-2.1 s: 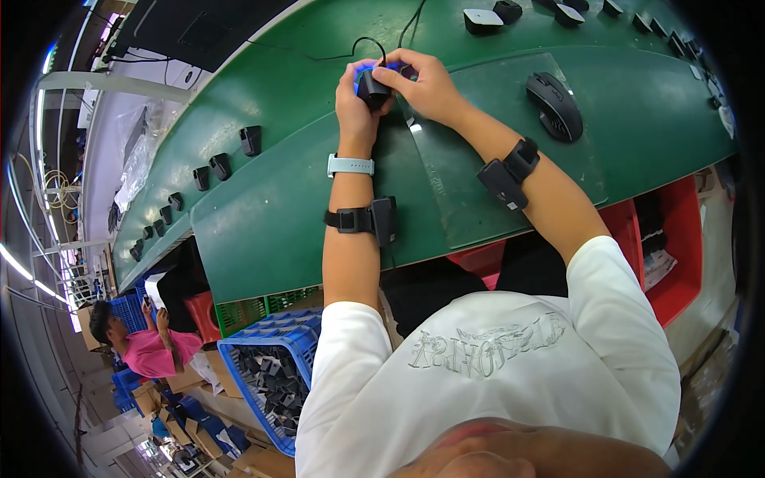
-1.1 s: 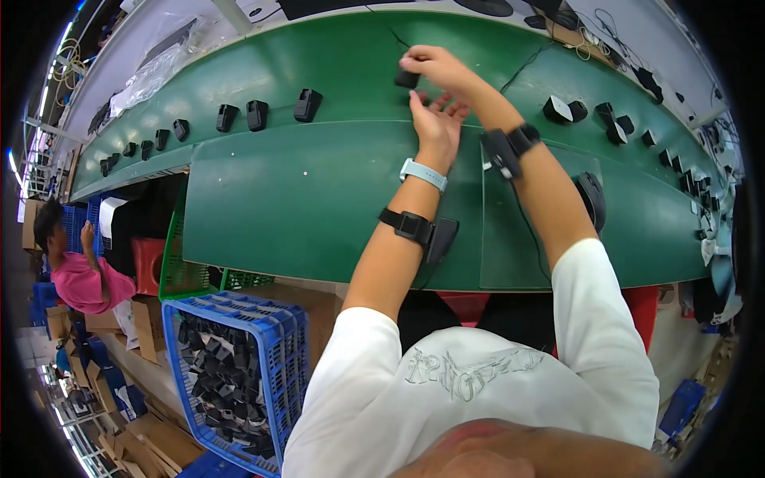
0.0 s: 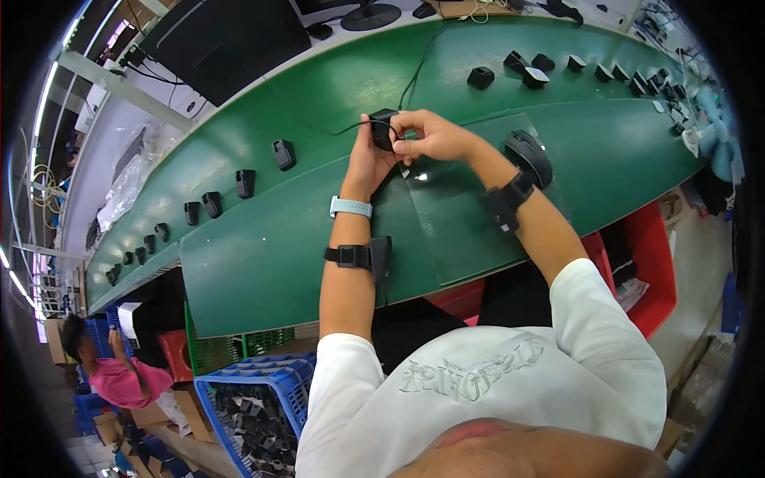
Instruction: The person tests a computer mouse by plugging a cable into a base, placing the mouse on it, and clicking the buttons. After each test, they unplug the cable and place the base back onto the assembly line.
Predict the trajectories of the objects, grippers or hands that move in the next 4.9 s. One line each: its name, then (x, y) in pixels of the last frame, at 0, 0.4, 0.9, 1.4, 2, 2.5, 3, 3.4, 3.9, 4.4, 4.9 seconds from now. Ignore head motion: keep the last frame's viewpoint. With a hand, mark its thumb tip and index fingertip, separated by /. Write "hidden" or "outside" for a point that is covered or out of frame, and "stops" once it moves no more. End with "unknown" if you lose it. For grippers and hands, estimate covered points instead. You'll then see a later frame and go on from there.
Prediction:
black mouse charging base: (384, 129) (381, 132) (383, 139) (375, 135) (362, 132) (376, 138) (367, 139) (367, 137) (360, 129) (374, 134) (374, 138)
black computer mouse: (530, 158) (530, 158) (530, 158) (530, 158) (397, 127) (400, 117) (386, 115) (387, 112) (480, 140) (523, 158) (523, 158)
thin black power cable: (365, 122) (367, 113) (395, 90) (366, 92) (329, 107) (342, 103) (331, 101) (332, 102) (331, 95) (361, 88) (373, 94)
left hand: (365, 112)/(391, 110) (386, 122)/(387, 112) (397, 143)/(396, 126) (367, 121)/(383, 112) (339, 120)/(365, 112) (357, 118)/(378, 114) (340, 119)/(363, 106) (350, 122)/(369, 109) (338, 115)/(367, 106) (342, 112)/(383, 124) (347, 115)/(382, 135)
right hand: (394, 150)/(400, 146) (397, 134)/(399, 135) (396, 123)/(399, 124) (440, 137)/(446, 114) (389, 132)/(397, 91) (385, 123)/(401, 90) (381, 147)/(397, 99) (380, 150)/(398, 99) (485, 157)/(487, 122) (392, 125)/(398, 112) (385, 116)/(386, 119)

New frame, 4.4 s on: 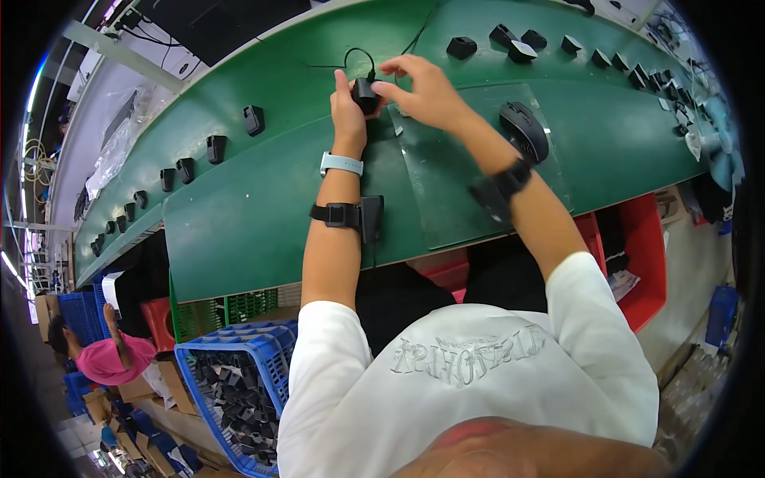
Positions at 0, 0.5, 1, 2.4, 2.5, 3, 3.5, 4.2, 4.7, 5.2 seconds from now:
black mouse charging base: (365, 94) (366, 96) (371, 95) (361, 94) (347, 94) (285, 27) (255, 118) stops
black mouse charging base: (461, 48) (461, 48) (461, 48) (461, 48) (461, 48) (461, 48) (461, 48) (421, 48) (366, 93) (369, 114)
thin black power cable: (355, 49) (366, 55) (350, 63) (349, 58) (287, 73) (287, 73) (287, 73) (287, 73) (385, 40) (359, 57)
left hand: (332, 71)/(376, 85) (338, 74)/(373, 96) (344, 72)/(368, 87) (346, 74)/(365, 86) (334, 73)/(355, 82) (362, 75)/(362, 73) (391, 89)/(387, 79) (382, 92)/(375, 85) (364, 84)/(383, 87) (363, 100)/(392, 107)
right hand: (385, 85)/(392, 73) (377, 76)/(378, 80) (369, 86)/(374, 83) (369, 83)/(373, 79) (364, 92)/(365, 86) (302, 8)/(306, 4) (308, 56)/(313, 48) (413, 55)/(415, 48) (395, 69)/(389, 70) (380, 82)/(374, 88)

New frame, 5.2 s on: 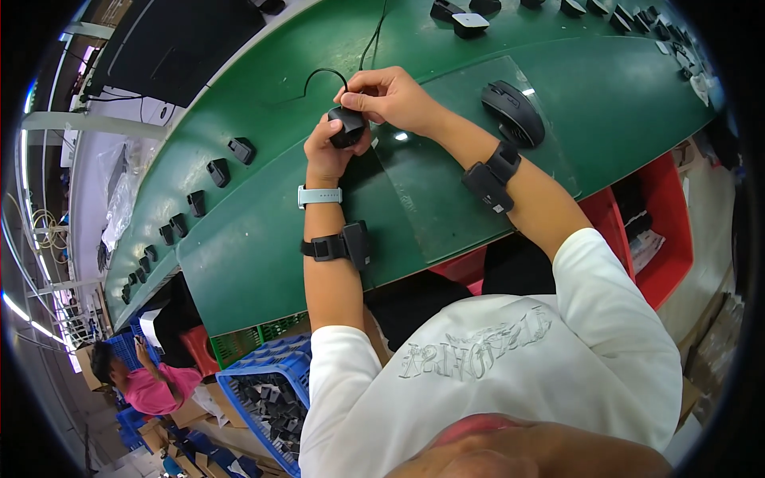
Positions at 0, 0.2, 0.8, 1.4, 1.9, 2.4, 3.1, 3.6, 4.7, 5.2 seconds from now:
black mouse charging base: (345, 127) (348, 128) (329, 120) (328, 105) (329, 110) (334, 103) (326, 105) (323, 106) (328, 111) (328, 110)
black computer mouse: (514, 114) (514, 114) (514, 114) (354, 80) (336, 86) stops
thin black power cable: (320, 71) (327, 68) (301, 78) (287, 86) (287, 88) (289, 88) (285, 93) stops
left hand: (332, 120)/(367, 115) (333, 112)/(368, 121) (315, 98)/(355, 106) (307, 93)/(342, 82) (309, 93)/(339, 73) (312, 94)/(337, 73) (305, 99)/(324, 74) (303, 101)/(320, 78) (311, 103)/(331, 82) (311, 102)/(330, 82)
right hand: (344, 96)/(341, 103) (343, 100)/(344, 104) (400, 99)/(407, 72) (356, 82)/(360, 42) (332, 105)/(348, 57) (339, 106)/(350, 54) (339, 112)/(347, 56) (338, 119)/(343, 60) stops

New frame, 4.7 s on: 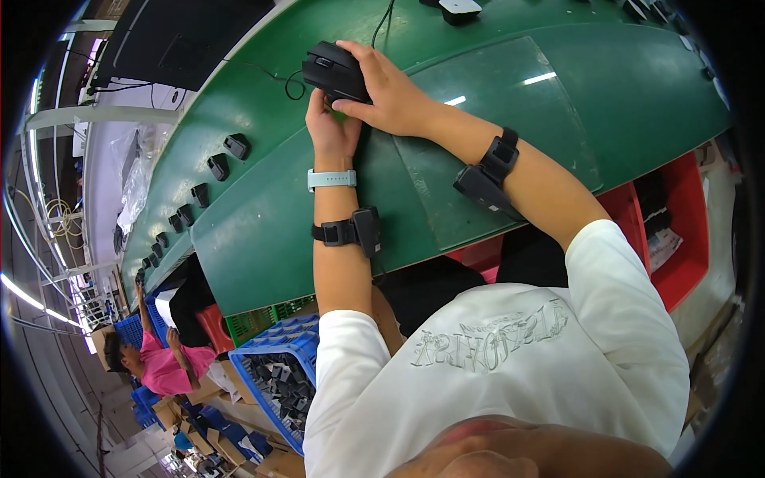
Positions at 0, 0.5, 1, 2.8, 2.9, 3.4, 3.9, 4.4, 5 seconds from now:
black mouse charging base: (332, 96) (332, 95) (340, 89) (340, 96) (340, 93) (339, 93) (339, 93) (358, 93) (291, 69)
black computer mouse: (336, 73) (338, 71) (341, 63) (545, 95) stops
thin black power cable: (290, 78) (288, 79) (291, 75) (297, 68) (298, 65) (298, 65) (298, 65) (258, 90) (258, 90)
left hand: (316, 86)/(336, 64) (315, 85)/(336, 64) (316, 77)/(334, 58) (315, 82)/(332, 65) (314, 82)/(333, 64) (312, 83)/(336, 65) (305, 84)/(336, 64) (341, 71)/(363, 77) (309, 84)/(324, 71)
right hand: (340, 107)/(341, 44) (340, 109)/(344, 44) (343, 96)/(351, 34) (344, 115)/(333, 79) (343, 115)/(331, 79) (342, 113)/(335, 79) (341, 114)/(333, 76) (357, 59)/(358, 62) (292, 49)/(294, 50)

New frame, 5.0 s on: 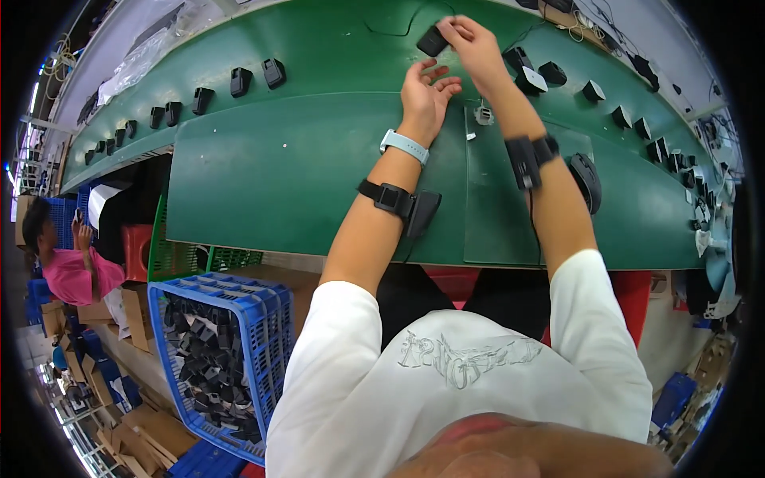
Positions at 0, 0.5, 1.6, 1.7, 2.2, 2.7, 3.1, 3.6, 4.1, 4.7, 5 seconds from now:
black mouse charging base: (434, 41) (341, 68) stops
black mouse charging base: (531, 81) (531, 81) (450, 90) (443, 95) (442, 104) (437, 81) (439, 78) (428, 77) (421, 81) stops
black computer mouse: (586, 183) (586, 183) (586, 183) (586, 183) (586, 183) (586, 183) (579, 153) (477, 73) (477, 75) (479, 77) (482, 79)
thin black power cable: (406, 30) (406, 30) (505, 51) (500, 52) (483, 59) (442, 37) (424, 40) (418, 40) (414, 45) (405, 48) (404, 48)
left hand: (419, 62)/(435, 61) (451, 80)/(452, 72) (475, 106)/(481, 81) (468, 116)/(478, 92) (468, 121)/(479, 101) (458, 80)/(468, 65) (440, 60)/(467, 60) (437, 62)/(458, 59) (432, 63)/(462, 59) stops
right hand: (440, 27)/(435, 28) (458, 38)/(464, 36) (504, 83)/(498, 76) (498, 84)/(494, 78) (484, 92)/(482, 89) (538, 134)/(552, 111) (569, 160)/(589, 136) (458, 85)/(493, 57) (461, 96)/(495, 58) stops

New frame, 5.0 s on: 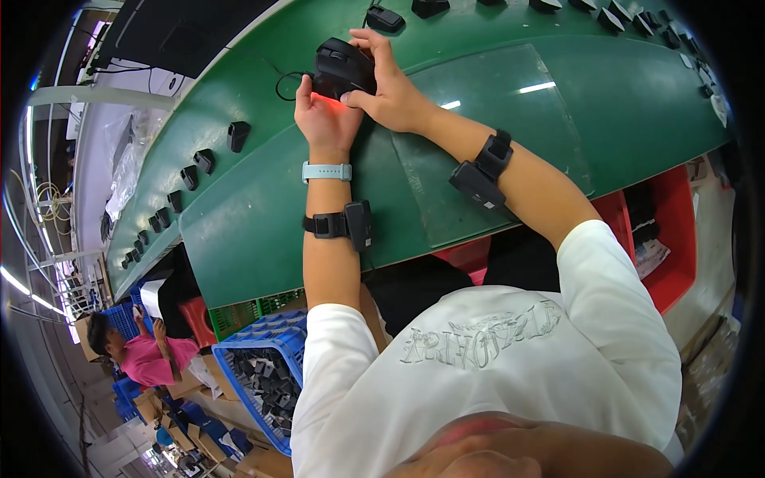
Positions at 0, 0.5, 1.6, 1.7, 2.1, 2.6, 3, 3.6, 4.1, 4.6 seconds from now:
black mouse charging base: (327, 86) (324, 96) (324, 94) (324, 93) (335, 79) (344, 63) (339, 64) hidden hidden hidden
black computer mouse: (347, 68) (341, 74) (343, 72) (344, 70) (349, 58) (378, 30) (363, 40) (351, 49) (353, 47) (347, 51)
thin black power cable: (282, 78) (279, 84) (283, 79) (284, 78) (291, 60) (295, 48) (297, 49) (296, 56) (294, 59) (291, 62)
left hand: (303, 78)/(331, 54) (301, 85)/(323, 57) (304, 83)/(328, 57) (303, 84)/(327, 57) (313, 72)/(340, 51) (345, 69)/(331, 49) (345, 71)/(335, 56) (333, 75)/(344, 58) (319, 69)/(343, 61) (316, 71)/(340, 60)
right hand: (346, 97)/(352, 35) (344, 104)/(338, 47) (344, 103)/(335, 49) (345, 103)/(336, 48) (345, 90)/(357, 34) (365, 46)/(376, 17) (352, 66)/(369, 19) (343, 85)/(353, 27) stops

